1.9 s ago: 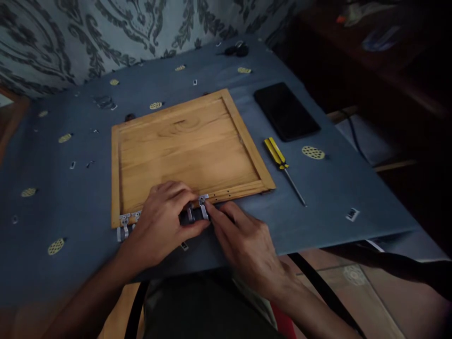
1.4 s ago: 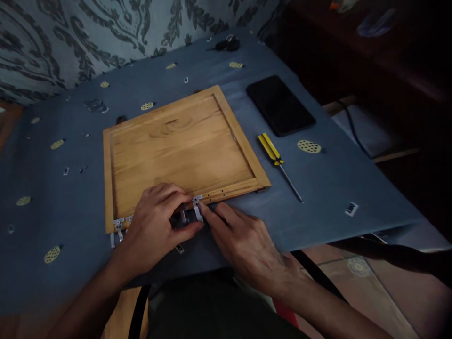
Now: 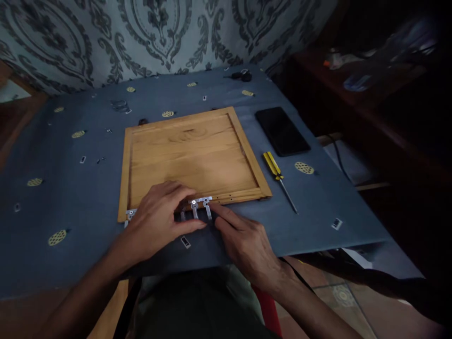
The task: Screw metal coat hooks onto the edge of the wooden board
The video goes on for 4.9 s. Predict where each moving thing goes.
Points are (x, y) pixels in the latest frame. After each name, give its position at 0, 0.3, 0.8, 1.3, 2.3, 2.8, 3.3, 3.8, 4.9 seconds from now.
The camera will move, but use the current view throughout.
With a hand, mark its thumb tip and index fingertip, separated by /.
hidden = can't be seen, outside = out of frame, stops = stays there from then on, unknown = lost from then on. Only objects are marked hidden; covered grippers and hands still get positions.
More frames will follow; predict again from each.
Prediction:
small metal screw: hidden hidden hidden hidden (101, 138) (179, 174) (198, 175) (195, 190) (206, 197)
left hand: (201, 218)/(198, 200) (163, 213)/(162, 198) (89, 155)/(94, 156) (108, 149)/(105, 144) (106, 129)/(106, 134) (178, 180)/(180, 174) (194, 176)/(196, 181) (193, 191)/(194, 192) (203, 199)/(202, 201)

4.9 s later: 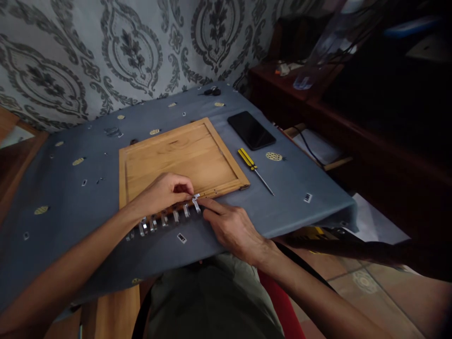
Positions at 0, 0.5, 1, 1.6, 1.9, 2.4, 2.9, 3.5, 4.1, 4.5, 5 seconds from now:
left hand: (191, 197)/(192, 199) (195, 197)/(193, 201) (192, 195)/(193, 201) (192, 195)/(192, 202) (193, 194)/(190, 201) (194, 189)/(189, 195) (195, 194)/(190, 200) (195, 194)/(190, 200) (196, 196)/(188, 202) (198, 195)/(188, 201) (200, 213)/(191, 201)

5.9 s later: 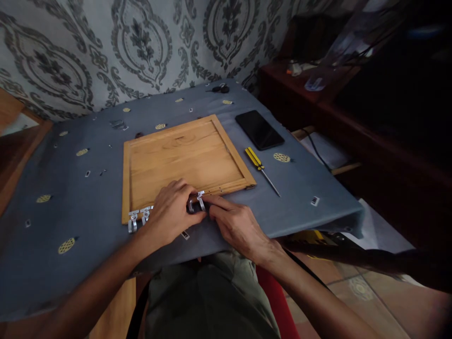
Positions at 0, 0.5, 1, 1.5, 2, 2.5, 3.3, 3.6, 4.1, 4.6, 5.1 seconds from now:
right hand: (215, 211)/(206, 220) (215, 211)/(205, 219) (219, 211)/(210, 222) (218, 210)/(207, 217) (217, 209)/(205, 214) (216, 208)/(205, 213) (278, 159)/(232, 172) (237, 187)/(246, 200) (204, 197)/(195, 196) (196, 198)/(198, 199) (197, 197)/(201, 203)

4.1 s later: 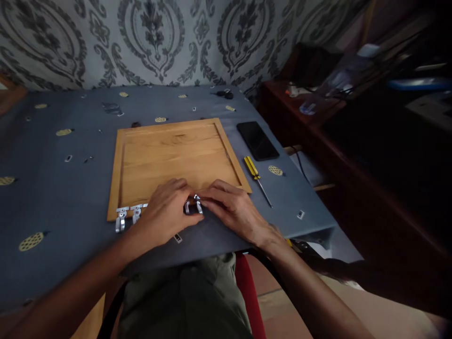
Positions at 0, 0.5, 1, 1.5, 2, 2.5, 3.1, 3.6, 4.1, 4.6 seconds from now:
right hand: (203, 200)/(193, 198) (193, 199)/(196, 201) (195, 198)/(199, 205) (200, 197)/(198, 200) (208, 218)/(207, 226) (201, 241)/(192, 223) (190, 245)/(197, 223) (199, 248)/(195, 223) (211, 239)/(208, 211) (215, 212)/(209, 211)

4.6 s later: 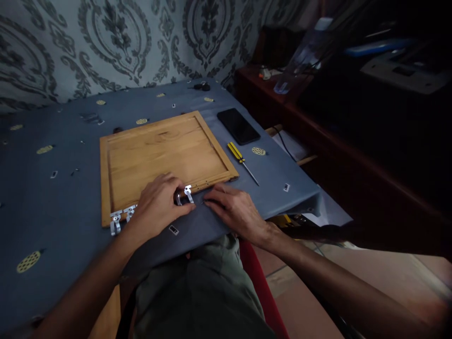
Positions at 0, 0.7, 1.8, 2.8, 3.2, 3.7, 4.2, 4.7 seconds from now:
right hand: (206, 201)/(202, 201) (194, 188)/(196, 192) (184, 186)/(190, 189) (184, 187)/(189, 190) (185, 186)/(186, 189) (187, 189)/(189, 194) (185, 187)/(183, 190) (188, 189)/(182, 191)

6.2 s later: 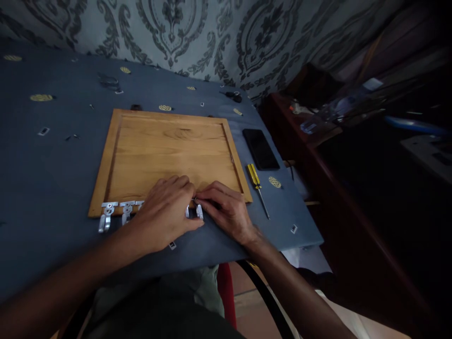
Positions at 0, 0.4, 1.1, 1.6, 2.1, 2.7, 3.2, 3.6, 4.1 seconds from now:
yellow-handled screwdriver: (257, 186) (257, 186) (253, 176) (281, 180) (231, 188) (232, 187) (231, 185) (224, 186) (220, 187)
right hand: (197, 200)/(192, 201) (196, 203)/(192, 199) (245, 169)/(247, 164) (312, 157)/(292, 163) (254, 180)/(248, 179) (254, 178)/(249, 176) (250, 173)/(246, 174) (239, 175)/(239, 175) (216, 178)/(228, 163)

